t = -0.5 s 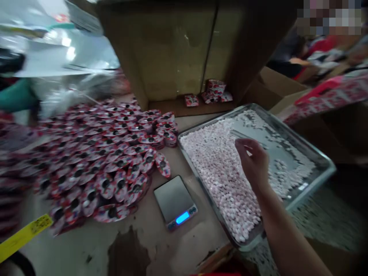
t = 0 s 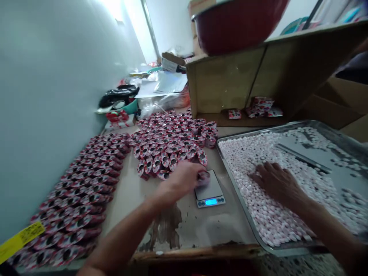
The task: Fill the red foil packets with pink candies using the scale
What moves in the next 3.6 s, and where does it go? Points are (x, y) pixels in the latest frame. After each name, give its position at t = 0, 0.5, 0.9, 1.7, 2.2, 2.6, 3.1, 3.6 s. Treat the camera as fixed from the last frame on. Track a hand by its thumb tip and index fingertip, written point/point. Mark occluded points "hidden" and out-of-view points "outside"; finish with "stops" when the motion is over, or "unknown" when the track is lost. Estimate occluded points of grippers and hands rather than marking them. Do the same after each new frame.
red foil packet: (202, 178) (205, 186) (205, 186) (205, 186) (205, 186) (235, 170) (228, 171) (207, 187)
handful of pink candies: hidden (286, 176) (267, 187) (215, 176) hidden hidden hidden hidden
left hand: (196, 177)/(205, 177) (184, 188)/(187, 181) (182, 185)/(183, 180) (194, 197)/(189, 181) (203, 193)/(200, 179) (228, 175)/(239, 173) (232, 177)/(223, 167) (209, 193)/(200, 176)
right hand: (253, 175)/(256, 174) (289, 169)/(292, 166) (268, 180)/(268, 178) (208, 178)/(211, 178) (248, 177)/(248, 173) (246, 167)/(241, 170) (253, 187)/(251, 175) (218, 184)/(210, 183)

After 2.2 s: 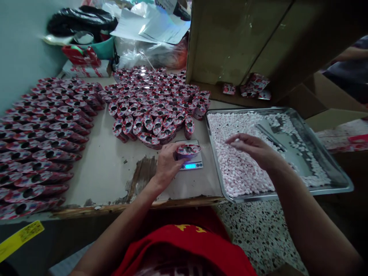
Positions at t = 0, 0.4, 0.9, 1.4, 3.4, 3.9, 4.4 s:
red foil packet: (188, 151) (222, 136) (214, 138) (191, 152) (79, 50) hidden hidden
left hand: (185, 158)/(184, 145) (215, 141)/(225, 140) (216, 145)/(209, 135) (191, 158)/(185, 142) (88, 59)/(83, 47) unknown
right hand: (231, 145)/(231, 142) (232, 136)/(226, 139) (232, 154)/(233, 145) (204, 147)/(196, 146) unknown

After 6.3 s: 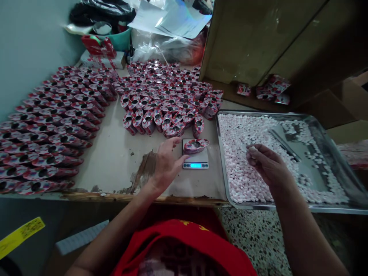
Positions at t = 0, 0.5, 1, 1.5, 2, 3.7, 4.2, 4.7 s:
red foil packet: (195, 146) (195, 145) (228, 148) (215, 145) (197, 149) (89, 182) (76, 186) (76, 186)
red foil packet: (129, 123) (129, 123) (129, 123) (129, 123) (129, 123) (129, 123) (128, 125) (156, 147)
handful of pink candies: (252, 153) (255, 154) (244, 156) (233, 159) (264, 153) hidden hidden hidden
left hand: (185, 155)/(180, 141) (196, 152)/(193, 139) (221, 147)/(230, 146) (219, 150)/(215, 141) (198, 157)/(195, 141) (87, 187)/(94, 178) (132, 134)/(125, 117) (160, 155)/(161, 138)
right hand: (248, 150)/(248, 149) (258, 145)/(255, 148) (236, 147)/(233, 146) (237, 157)/(237, 150) (262, 157)/(267, 148) unknown

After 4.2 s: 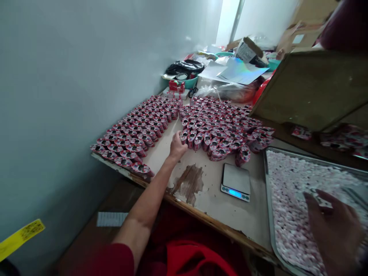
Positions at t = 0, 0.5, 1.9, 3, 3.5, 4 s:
red foil packet: (183, 138) (208, 160) (241, 170) (235, 171) (148, 162) (148, 162)
handful of pink candies: hidden hidden hidden hidden (270, 166) (262, 169)
left hand: (185, 145)/(185, 131) (210, 167)/(214, 154) (226, 171)/(226, 156) (227, 177)/(230, 162) (217, 171)/(219, 159) (224, 174)/(225, 162)
right hand: (307, 194)/(314, 185) (293, 192)/(296, 188) unknown

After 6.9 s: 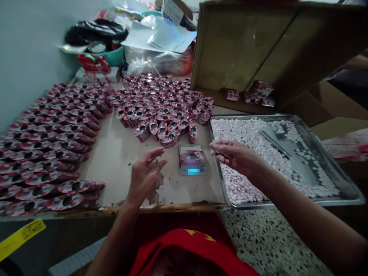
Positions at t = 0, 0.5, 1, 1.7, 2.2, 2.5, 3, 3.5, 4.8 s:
red foil packet: (192, 156) (192, 156) (192, 156) (168, 151) (92, 167) (94, 171) (88, 173) (83, 175) (83, 175)
red foil packet: (193, 132) (193, 132) (193, 132) (193, 132) (197, 131) (193, 148) (192, 153) (192, 153) (244, 150)
handful of pink candies: (215, 150) (205, 146) (199, 147) hidden hidden hidden (235, 148) (217, 147) hidden
left hand: (167, 160)/(162, 148) (161, 157)/(155, 144) (178, 164)/(177, 150) (167, 153)/(169, 147) (92, 168)/(96, 162) (99, 164)/(102, 159) (122, 178)/(121, 169) (167, 164)/(168, 153) (233, 154)/(244, 151)
right hand: (212, 148)/(212, 147) (200, 147)/(201, 144) (191, 151)/(194, 149) (202, 126)/(201, 128) (203, 130)/(202, 134) (205, 148)/(203, 150) (229, 141)/(235, 143) (214, 146)/(214, 145) (245, 146)/(243, 147)

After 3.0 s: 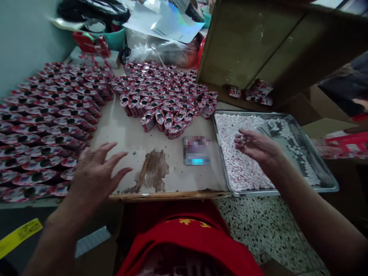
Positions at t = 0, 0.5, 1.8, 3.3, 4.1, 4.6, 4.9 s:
red foil packet: (197, 145) (197, 145) (250, 141) (202, 143) (198, 141) (91, 137) hidden
red foil packet: (176, 130) (176, 130) (176, 130) (176, 130) (176, 130) (178, 130) (196, 142)
handful of pink candies: (240, 140) (224, 139) hidden (236, 136) (222, 126) hidden hidden
left hand: (131, 166)/(129, 157) (175, 153)/(175, 142) (238, 145)/(248, 143) (168, 138)/(165, 132) (191, 146)/(195, 141) (102, 137)/(100, 131) unknown
right hand: (235, 133)/(240, 136) (222, 137)/(221, 137) (247, 139)/(247, 140) (230, 129)/(235, 133) (221, 126)/(217, 123) (187, 132)/(184, 134) (204, 143)/(201, 147)

